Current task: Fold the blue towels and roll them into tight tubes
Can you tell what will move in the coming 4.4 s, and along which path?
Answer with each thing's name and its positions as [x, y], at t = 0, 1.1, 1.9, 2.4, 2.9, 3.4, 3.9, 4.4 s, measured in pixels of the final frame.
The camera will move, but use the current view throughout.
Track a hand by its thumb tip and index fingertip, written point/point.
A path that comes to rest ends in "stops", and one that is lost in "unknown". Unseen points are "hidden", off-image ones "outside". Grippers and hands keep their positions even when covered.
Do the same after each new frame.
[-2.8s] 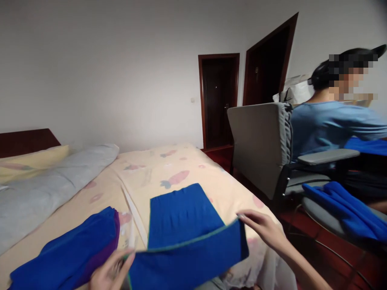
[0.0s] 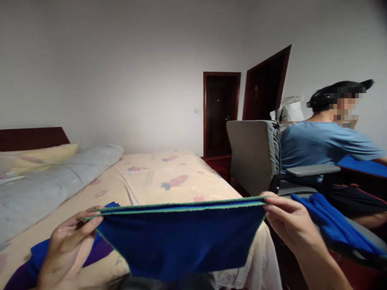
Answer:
blue towel with green trim: [184, 240] [176, 218] [177, 224] [177, 222] [176, 218] stops
left hand: [102, 222]/[93, 216] [150, 222]/[145, 229] [140, 252]/[141, 251] [143, 254]/[147, 252] [144, 240]/[143, 242] [144, 239]/[143, 237] [163, 248]/[170, 237] [143, 248]/[150, 239]
right hand: [264, 206]/[266, 199] [206, 215]/[207, 215] [219, 235]/[218, 235] [220, 234]/[216, 233] [213, 220]/[212, 222] [213, 224]/[211, 222] [194, 240]/[190, 228] [215, 234]/[207, 225]

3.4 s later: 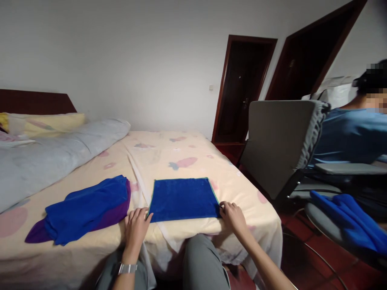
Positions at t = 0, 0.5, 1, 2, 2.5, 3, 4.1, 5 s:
left hand: [150, 214]/[150, 211] [169, 224]/[176, 215] [149, 221]/[156, 214] [147, 205]/[147, 206] [173, 213]/[180, 205] [160, 215]/[167, 209] [151, 199]/[151, 197] [165, 209]/[168, 201]
right hand: [222, 209]/[220, 206] [201, 221]/[198, 209] [223, 218]/[215, 208] [219, 202]/[218, 203] [196, 212]/[191, 204] [218, 214]/[212, 205] [215, 196]/[215, 193] [208, 209]/[204, 200]

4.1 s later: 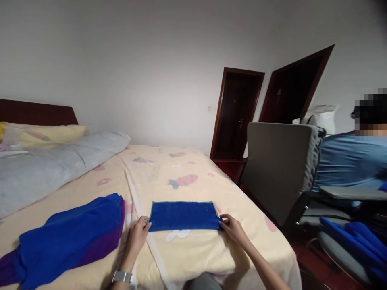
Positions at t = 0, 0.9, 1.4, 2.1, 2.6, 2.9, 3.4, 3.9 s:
left hand: [148, 222]/[149, 220] [165, 237]/[168, 226] [178, 227]/[180, 220] [173, 225]/[175, 216] [153, 235]/[161, 226] [152, 216]/[152, 212] [149, 222]/[152, 220] [155, 231]/[163, 224]
right hand: [221, 221]/[219, 217] [214, 238]/[209, 226] [202, 229]/[197, 222] [212, 227]/[207, 220] [223, 233]/[211, 225] [218, 214]/[215, 210] [221, 220]/[218, 217] [223, 233]/[212, 222]

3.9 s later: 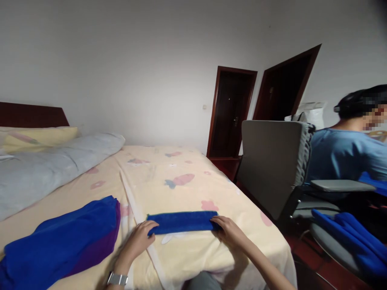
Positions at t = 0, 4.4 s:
blue towel with green trim: [183, 222] [364, 245]
plain blue towel with white tag: [62, 239] [178, 275]
left hand: [152, 234]/[160, 225] outside
right hand: [221, 231]/[209, 221] outside/[237, 289]

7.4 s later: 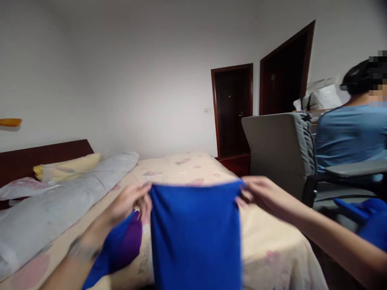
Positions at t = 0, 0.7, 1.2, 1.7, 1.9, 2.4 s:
plain blue towel with white tag: [197, 242] [191, 165] [195, 202] [200, 238] [197, 224] [197, 229]
left hand: [153, 160]/[153, 165] [164, 180]/[164, 177] unknown
right hand: [227, 166]/[237, 177] [225, 167]/[223, 168] unknown

